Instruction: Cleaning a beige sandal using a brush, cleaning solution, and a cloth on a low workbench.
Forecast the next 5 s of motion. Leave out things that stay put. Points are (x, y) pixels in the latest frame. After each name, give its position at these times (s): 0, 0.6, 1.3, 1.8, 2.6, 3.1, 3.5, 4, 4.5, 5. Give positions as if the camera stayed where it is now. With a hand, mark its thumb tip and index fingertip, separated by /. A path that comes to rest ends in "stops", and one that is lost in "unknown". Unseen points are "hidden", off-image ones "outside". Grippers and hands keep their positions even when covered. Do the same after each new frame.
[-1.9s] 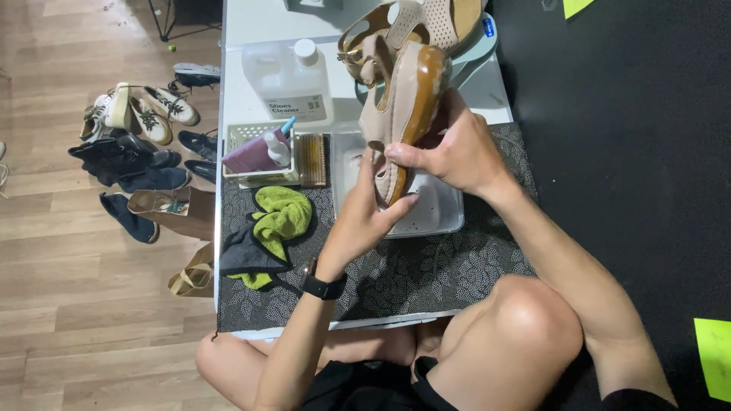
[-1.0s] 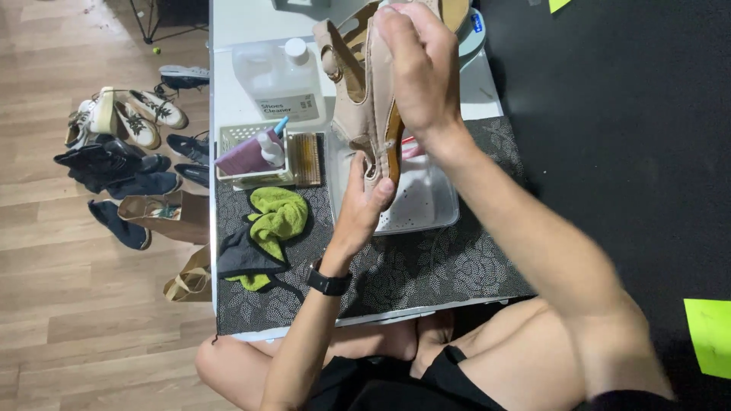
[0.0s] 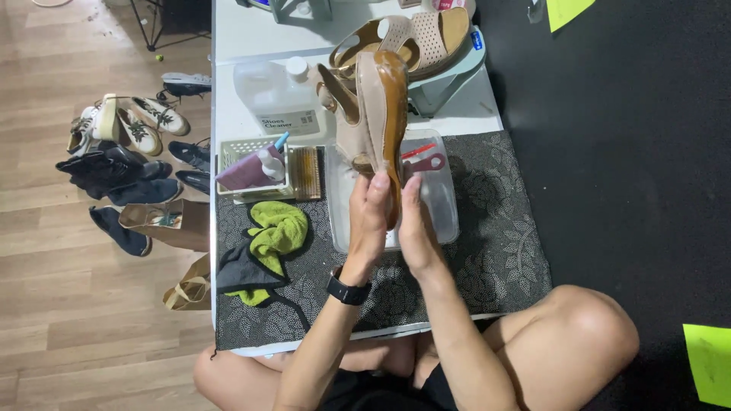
beige sandal: (375, 123) (401, 134) (391, 129) (373, 120) (399, 126) (396, 143) (397, 147) stops
left hand: (380, 182)/(383, 180) (398, 189)/(402, 184) (393, 181)/(396, 171) (385, 165)/(388, 157) (384, 176)/(391, 175) (404, 202)/(392, 186) (401, 196)/(398, 199) (396, 184)/(353, 146) (379, 126)/(376, 171) (346, 143)/(366, 183)
right hand: (416, 174)/(392, 153) (460, 64)/(437, 44) (413, 152)/(409, 127) (411, 167)/(399, 153) (409, 149)/(393, 134) (414, 154)/(389, 122) (418, 147)/(390, 137) (412, 150)/(389, 129) (390, 164)/(376, 142) (409, 152)/(386, 128)

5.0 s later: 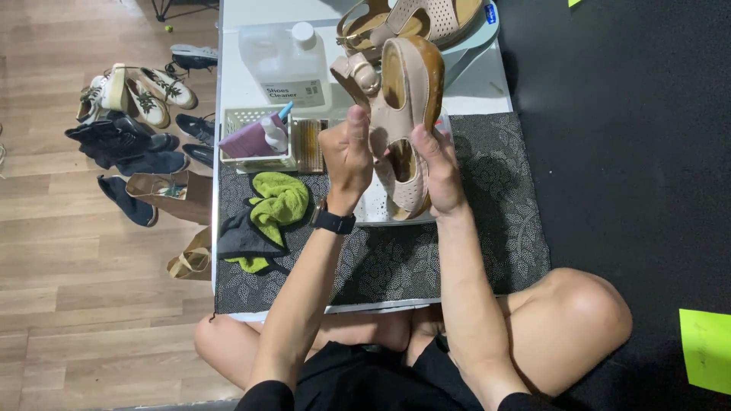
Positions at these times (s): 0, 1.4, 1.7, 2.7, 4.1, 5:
beige sandal: (400, 121) (400, 119) (404, 115) (407, 109) (438, 100) (451, 102)
left hand: (351, 111)/(370, 155) (343, 127)/(389, 153) (351, 125)/(384, 164) (378, 147)/(400, 166) (406, 168)/(410, 178) (391, 157)/(396, 179)
right hand: (415, 121)/(393, 96) (413, 125)/(393, 101) (417, 124)/(395, 98) (440, 119)/(408, 97) (471, 111)/(439, 86) (475, 123)/(449, 94)

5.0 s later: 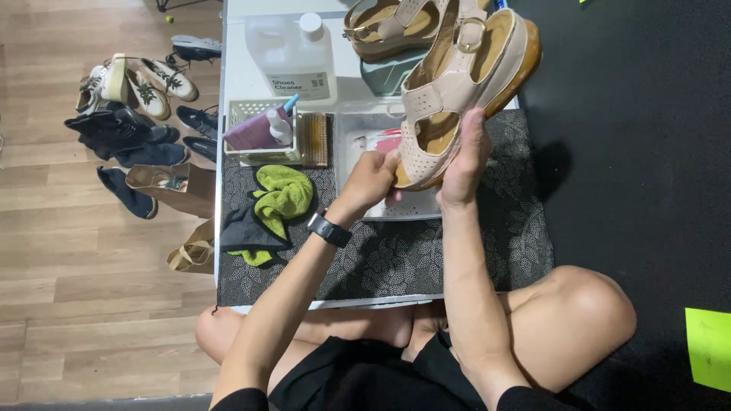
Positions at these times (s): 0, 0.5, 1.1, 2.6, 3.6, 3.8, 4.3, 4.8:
beige sandal: (459, 97) (469, 99) (466, 98) (415, 112) (447, 97) (454, 95) (481, 113) (487, 113)
left hand: (397, 152)/(401, 175) (405, 152)/(409, 189) (406, 139)/(410, 149) (402, 136)/(406, 158) (415, 192)/(411, 177) (414, 193)/(398, 176) (393, 170)/(391, 166) (388, 183)/(395, 172)
right hand: (485, 118)/(458, 89) (487, 122)/(469, 88) (457, 135)/(454, 99) (381, 143)/(427, 92) (397, 100)/(443, 72) (408, 103)/(456, 69) (447, 114)/(490, 85) (448, 118)/(493, 87)

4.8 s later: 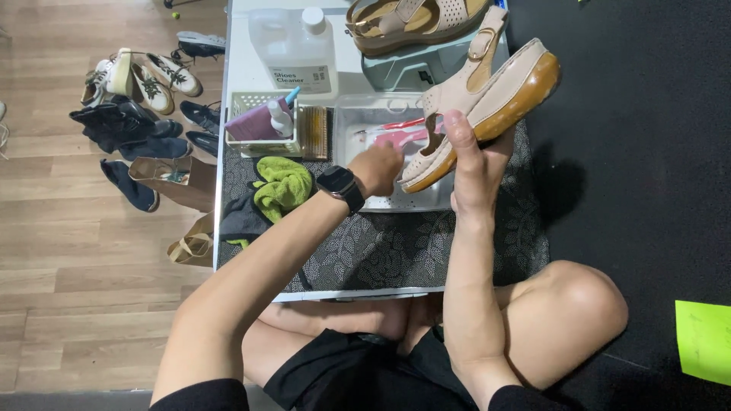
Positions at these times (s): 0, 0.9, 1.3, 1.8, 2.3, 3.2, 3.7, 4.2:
beige sandal: (480, 108) (480, 114) (477, 116) (477, 115) (472, 122) (482, 127) (483, 135) (444, 147)
green and grey cloth: (267, 200) (262, 200) (251, 198) (214, 218) (246, 261) (225, 287) (242, 280) (348, 231)
left hand: (383, 180)/(390, 169) (271, 208)/(250, 171) (234, 197)/(228, 182) (145, 182)/(156, 202) (157, 254)/(202, 259) (263, 232)/(281, 232) (324, 230)/(332, 211) (347, 235)/(345, 199)
right hand: (440, 113)/(486, 83) (457, 117)/(490, 97) (451, 122)/(484, 100) (461, 137)/(483, 97) (464, 132)/(482, 106) (502, 144)/(501, 103) (543, 158)/(531, 109) (462, 177)/(469, 109)

